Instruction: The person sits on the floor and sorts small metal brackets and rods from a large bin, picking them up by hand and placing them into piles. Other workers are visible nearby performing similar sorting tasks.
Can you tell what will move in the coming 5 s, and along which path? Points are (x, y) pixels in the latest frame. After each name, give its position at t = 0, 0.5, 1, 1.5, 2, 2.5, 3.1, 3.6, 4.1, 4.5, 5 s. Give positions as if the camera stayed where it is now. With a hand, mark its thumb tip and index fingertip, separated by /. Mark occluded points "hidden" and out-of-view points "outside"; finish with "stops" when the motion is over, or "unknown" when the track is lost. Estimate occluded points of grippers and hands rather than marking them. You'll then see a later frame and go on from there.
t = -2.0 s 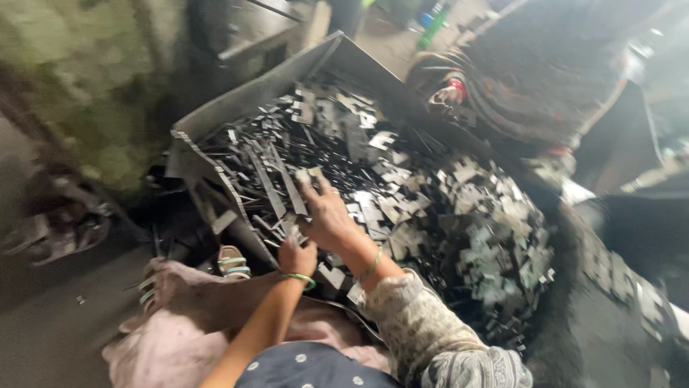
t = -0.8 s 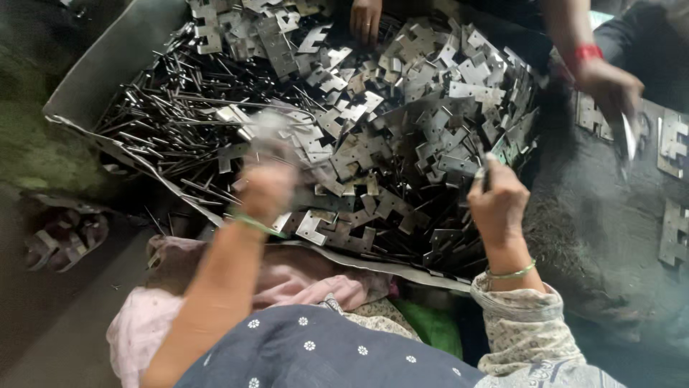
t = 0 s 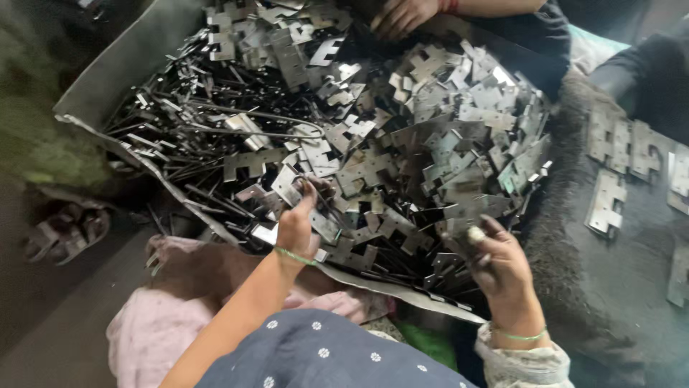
notched metal hinge plate: (305, 205) (422, 227) (648, 234) (636, 242) (636, 242) hidden hidden hidden hidden hidden hidden
notched metal hinge plate: (463, 228) (438, 244) (649, 237) (640, 244) (640, 244) hidden hidden hidden hidden hidden hidden
notched metal hinge plate: hidden hidden (306, 233) (309, 196) (386, 195) (397, 214) (402, 208) (400, 210) (420, 225) (352, 188) (380, 259)
notched metal hinge plate: hidden hidden hidden (449, 270) (519, 243) (509, 252) (492, 255) (486, 255) (481, 254) (513, 250) (387, 262)
left hand: (320, 190)/(328, 186) (413, 271)/(397, 223) (334, 234)/(316, 214) (280, 194)/(275, 186) (402, 220)/(411, 205) (402, 219)/(403, 217) (405, 212)/(404, 210) (407, 218)/(405, 208) (420, 226)/(427, 217) (357, 166)/(367, 164) (383, 227)/(400, 235)
right hand: (475, 232)/(472, 214) (449, 253)/(440, 227) (628, 255)/(639, 238) (459, 266)/(448, 255) (551, 242)/(554, 235) (534, 252)/(539, 241) (514, 255)/(515, 243) (507, 254)/(509, 242) (499, 252)/(500, 241) (523, 235)/(510, 228) (392, 275)/(385, 229)

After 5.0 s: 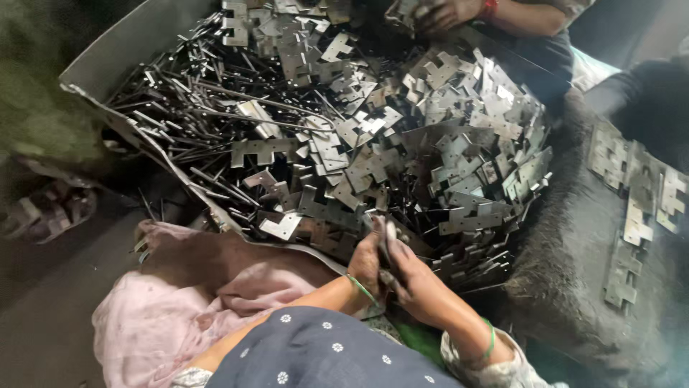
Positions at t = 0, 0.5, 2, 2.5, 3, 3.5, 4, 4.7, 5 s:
notched metal hinge plate: (379, 253) (598, 203) (578, 232) (578, 232) hidden hidden hidden hidden hidden
notched metal hinge plate: (385, 257) (601, 205) (584, 231) (584, 231) hidden hidden hidden hidden hidden
notched metal hinge plate: hidden (337, 208) (280, 203) (305, 230) (367, 226) (575, 214) (573, 231) stops
notched metal hinge plate: hidden hidden hidden (394, 184) (381, 220) (577, 216) (580, 231) stops
notched metal hinge plate: hidden hidden hidden hidden hidden (341, 193) (313, 202) (345, 156) (343, 138)
notched metal hinge plate: hidden hidden hidden hidden hidden hidden hidden (390, 248) (445, 236)
left hand: (386, 222)/(401, 231) (338, 209)/(353, 189) (271, 175)/(293, 162) (306, 208)/(319, 193) (377, 245)/(378, 220) (325, 204)/(332, 191) (314, 199)/(307, 182) (354, 152)/(359, 130) (352, 148)/(354, 133)
right hand: (393, 269)/(390, 223) (570, 232)/(595, 203) (422, 215)/(415, 188) (408, 200)/(403, 179) (399, 245)/(396, 215) (570, 229)/(583, 208) (400, 248)/(405, 210) (404, 258)/(398, 238) (455, 220)/(449, 207)

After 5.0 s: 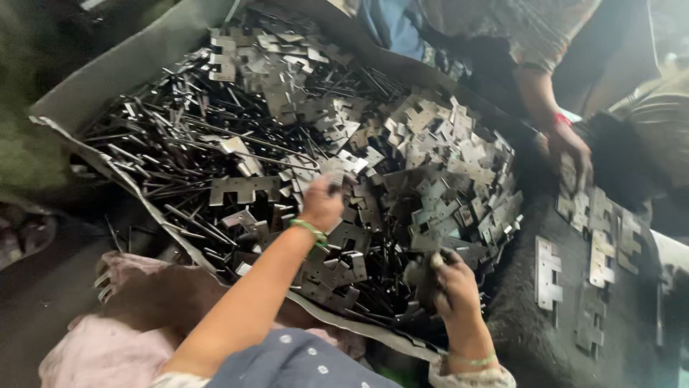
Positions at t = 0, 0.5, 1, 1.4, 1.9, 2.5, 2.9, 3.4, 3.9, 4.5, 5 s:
notched metal hinge plate: (332, 181) (353, 316) (417, 289) (609, 273) hidden hidden hidden hidden hidden hidden hidden
notched metal hinge plate: (426, 278) (369, 305) (427, 288) (611, 275) hidden hidden hidden hidden hidden hidden hidden
notched metal hinge plate: hidden hidden hidden (343, 259) (333, 233) (386, 261) (378, 301) (382, 287) (626, 315) hidden hidden
notched metal hinge plate: hidden hidden hidden hidden hidden (467, 302) (450, 299) (391, 296) (630, 318) hidden hidden
notched metal hinge plate: hidden hidden hidden hidden hidden hidden hidden hidden (362, 265) (347, 233) (351, 297)
notched metal hinge plate: hidden hidden hidden hidden hidden hidden hidden hidden hidden (419, 314) (453, 294)
left hand: (340, 191)/(342, 177) (349, 278)/(381, 282) (410, 322)/(398, 272) (348, 272)/(353, 268) (340, 243)/(344, 243) (381, 291)/(391, 275) (370, 305)/(387, 300) (367, 246)/(386, 252) (348, 288)/(360, 282) (340, 222)/(340, 207) (355, 309)/(357, 306)
right hand: (436, 263)/(430, 250) (385, 333)/(372, 323) (440, 302)/(438, 271) (600, 301)/(615, 276) (444, 278)/(428, 249) (489, 309)/(478, 272) (485, 308)/(492, 292) (411, 315)/(406, 284) (619, 310)/(642, 297) (431, 326)/(413, 299) (462, 303)/(455, 289)

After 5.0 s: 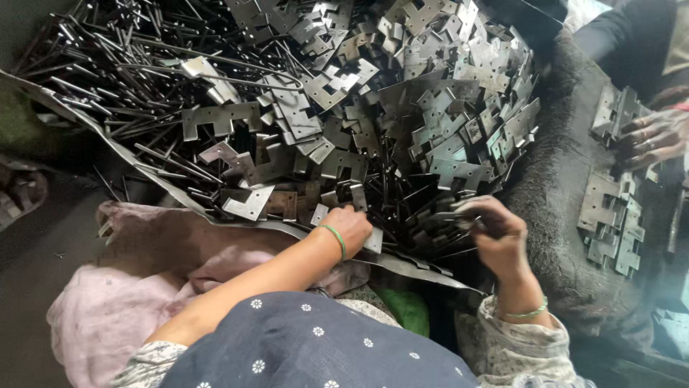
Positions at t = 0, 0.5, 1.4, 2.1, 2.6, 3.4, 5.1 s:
notched metal hinge plate: (350, 226) (342, 231) (382, 219) (576, 201) (576, 201) (576, 201) hidden
notched metal hinge plate: (458, 216) (493, 234) (391, 225) (584, 203) (584, 203) (584, 203) hidden
notched metal hinge plate: hidden hidden hidden (363, 192) (359, 205) (344, 197) (563, 192)
notched metal hinge plate: hidden hidden hidden hidden hidden (529, 210) (571, 193)
left hand: (356, 238)/(358, 234) (345, 246)/(351, 239) (383, 191)/(405, 212) (360, 194)/(370, 180) (347, 208)/(358, 196) (334, 215)/(350, 201) (288, 143)/(294, 111)
right hand: (468, 225)/(460, 210) (527, 201)/(497, 198) (397, 255)/(387, 213) (497, 224)/(491, 191) (430, 229)/(419, 221) (571, 204)/(537, 178) (471, 221)/(454, 194)

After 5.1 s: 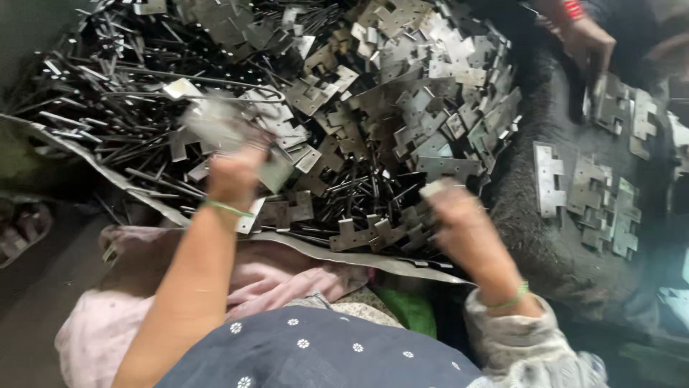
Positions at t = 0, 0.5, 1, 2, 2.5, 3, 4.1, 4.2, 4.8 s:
notched metal hinge plate: (237, 140) (316, 198) (263, 159) (558, 183) (555, 190) (555, 190) hidden hidden hidden
notched metal hinge plate: hidden (394, 233) (452, 214) (562, 185) (562, 191) (562, 191) hidden hidden hidden
notched metal hinge plate: hidden hidden hidden (286, 195) (303, 167) (324, 148) (442, 206) (524, 210) (559, 185)
notched metal hinge plate: (361, 234) (361, 234) (361, 234) (361, 234) (354, 237) (415, 210) (448, 209) (528, 212) (567, 185)
left hand: (265, 159)/(267, 127) (328, 194)/(327, 190) (296, 153)/(297, 145) (300, 209)/(303, 207) (282, 150)/(290, 146) (333, 155)/(337, 128) (406, 206)/(399, 184) (356, 168)/(354, 130) (292, 132)/(291, 118)
right hand: (455, 218)/(436, 193) (414, 233)/(396, 219) (470, 196)/(443, 175) (549, 195)/(565, 164) (373, 245)/(353, 220) (429, 231)/(424, 199) (455, 212)/(445, 187) (527, 192)/(526, 179) (455, 214)/(435, 184)

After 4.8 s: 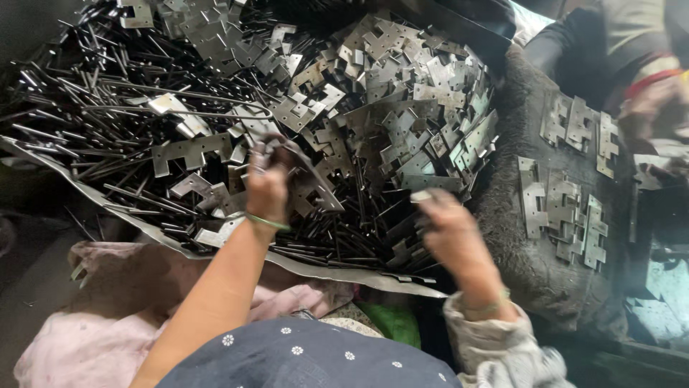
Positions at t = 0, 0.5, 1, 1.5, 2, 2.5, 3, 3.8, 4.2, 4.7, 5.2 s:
notched metal hinge plate: (301, 172) (321, 215) (299, 187) (333, 228) (324, 239) (360, 229) (602, 191) hidden hidden hidden hidden
notched metal hinge plate: hidden (423, 172) (462, 212) (383, 213) (387, 225) (369, 236) (612, 196) hidden hidden hidden hidden
notched metal hinge plate: hidden hidden hidden hidden hidden hidden (290, 170) (262, 157) (155, 170) (327, 223) (320, 204)
notched metal hinge plate: hidden hidden hidden hidden hidden hidden hidden hidden hidden (392, 168) (423, 202)
left hand: (285, 149)/(284, 136) (329, 217)/(330, 208) (309, 193)/(311, 183) (326, 201)/(346, 199) (339, 224)/(349, 211) (362, 216)/(373, 222) (289, 195)/(298, 165) (262, 161)/(272, 150) (96, 142)/(120, 138) (333, 224)/(339, 218) (330, 212)/(328, 209)
right hand: (440, 229)/(421, 200) (430, 199)/(424, 170) (474, 218)/(465, 202) (383, 231)/(392, 200) (401, 244)/(399, 220) (378, 279)/(366, 237) (601, 199)/(617, 182) (352, 198)/(344, 168) (328, 189)/(309, 164) (409, 168)/(399, 158) (449, 205)/(445, 185)

